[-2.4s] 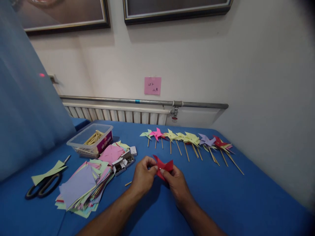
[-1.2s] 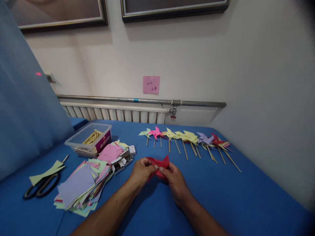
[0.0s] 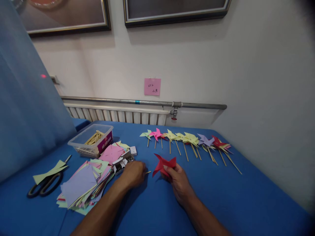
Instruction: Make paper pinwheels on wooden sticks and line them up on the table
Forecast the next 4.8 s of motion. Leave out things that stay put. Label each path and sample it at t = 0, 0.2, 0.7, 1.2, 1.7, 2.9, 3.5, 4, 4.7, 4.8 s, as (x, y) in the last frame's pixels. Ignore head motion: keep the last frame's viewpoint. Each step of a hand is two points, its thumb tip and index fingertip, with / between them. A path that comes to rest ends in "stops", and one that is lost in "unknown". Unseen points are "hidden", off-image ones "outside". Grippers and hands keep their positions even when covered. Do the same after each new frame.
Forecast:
wooden stick: (147, 173) (149, 168) (152, 162) (153, 168) hidden hidden hidden hidden hidden hidden
left hand: (143, 173)/(143, 176) (146, 169)/(147, 172) (152, 165)/(150, 167) (156, 169)/(154, 172) stops

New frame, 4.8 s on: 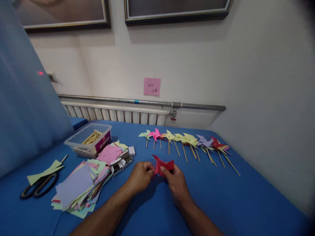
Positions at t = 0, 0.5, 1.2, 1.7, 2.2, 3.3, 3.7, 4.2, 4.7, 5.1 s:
red paper pinwheel: (162, 167) (162, 167) (162, 167) (157, 162) (154, 156) (156, 150) stops
left hand: (154, 172)/(153, 175) (152, 172)/(153, 175) (153, 172)/(153, 175) (153, 170)/(153, 171) (151, 165)/(150, 165) (151, 172)/(147, 177) (151, 175)/(149, 179) (151, 175)/(149, 180) stops
right hand: (160, 166)/(160, 165) (160, 165)/(160, 165) (160, 166)/(161, 166) (162, 161)/(163, 163) (164, 160)/(167, 160) (150, 171)/(154, 179) (149, 172)/(154, 181) stops

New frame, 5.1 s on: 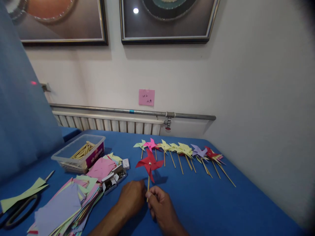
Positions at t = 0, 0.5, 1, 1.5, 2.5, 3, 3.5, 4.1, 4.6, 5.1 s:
red paper pinwheel: (150, 164) (157, 159) (154, 160) (151, 161) (148, 161) (160, 148) (172, 146) stops
wooden stick: (149, 184) (154, 179) (154, 178) (153, 180) (150, 181) (163, 165) (173, 157) stops
left hand: (143, 191)/(143, 194) (142, 188)/(142, 192) (142, 187)/(142, 191) (153, 181)/(149, 188) (153, 180)/(148, 186) (151, 184)/(150, 191) (152, 189)/(152, 195) (152, 189)/(152, 195) (152, 190)/(152, 196) (149, 188)/(148, 195)
right hand: (142, 189)/(146, 198) (151, 184)/(154, 192) (153, 184)/(154, 193) (152, 185)/(151, 192) (151, 190)/(151, 196) (164, 171)/(163, 176) (175, 162)/(174, 164) (177, 161)/(177, 162) (176, 160)/(176, 162) (130, 204)/(134, 210)

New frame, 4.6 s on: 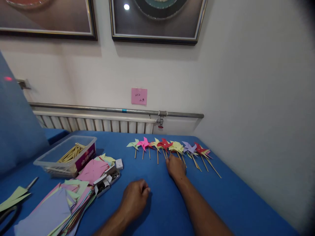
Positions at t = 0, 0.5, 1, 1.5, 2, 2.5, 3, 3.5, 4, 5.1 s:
pink paper square with diagonal cuts: (92, 171) (92, 171) (92, 171) (92, 171) (92, 171) (92, 171) (98, 166) (98, 166) (97, 154) (148, 182)
left hand: (147, 188)/(147, 194) (143, 186)/(143, 194) (139, 182)/(140, 188) (141, 188)/(142, 191) (143, 189)/(143, 191) (90, 161)/(90, 166) (98, 171)/(95, 171) (98, 172)/(96, 175) (95, 156)/(99, 158) (143, 175)/(138, 180)
right hand: (169, 157)/(169, 159) (124, 205)/(129, 210) (117, 213)/(123, 220) (122, 228)/(127, 231) (122, 226)/(127, 232) (125, 221)/(130, 231) (125, 221)/(131, 231) (125, 219)/(130, 230) (136, 192)/(139, 207) (150, 176)/(146, 176)

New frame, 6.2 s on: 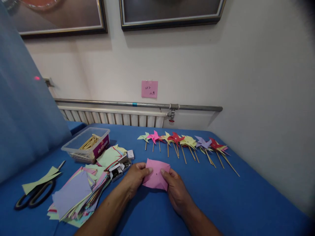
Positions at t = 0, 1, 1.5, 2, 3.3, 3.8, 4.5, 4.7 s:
left hand: (157, 169)/(153, 171) (156, 168)/(151, 170) (156, 168)/(149, 171) (155, 165)/(148, 169) stops

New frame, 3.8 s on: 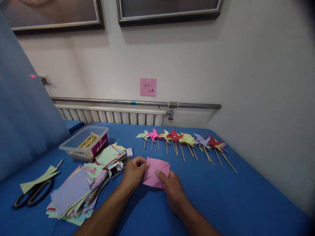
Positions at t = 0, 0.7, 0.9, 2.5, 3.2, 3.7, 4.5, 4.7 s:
left hand: (152, 162)/(146, 166) (152, 162)/(146, 168) (152, 162)/(146, 168) (149, 162)/(145, 165) (148, 156)/(143, 166) (150, 161)/(145, 166) stops

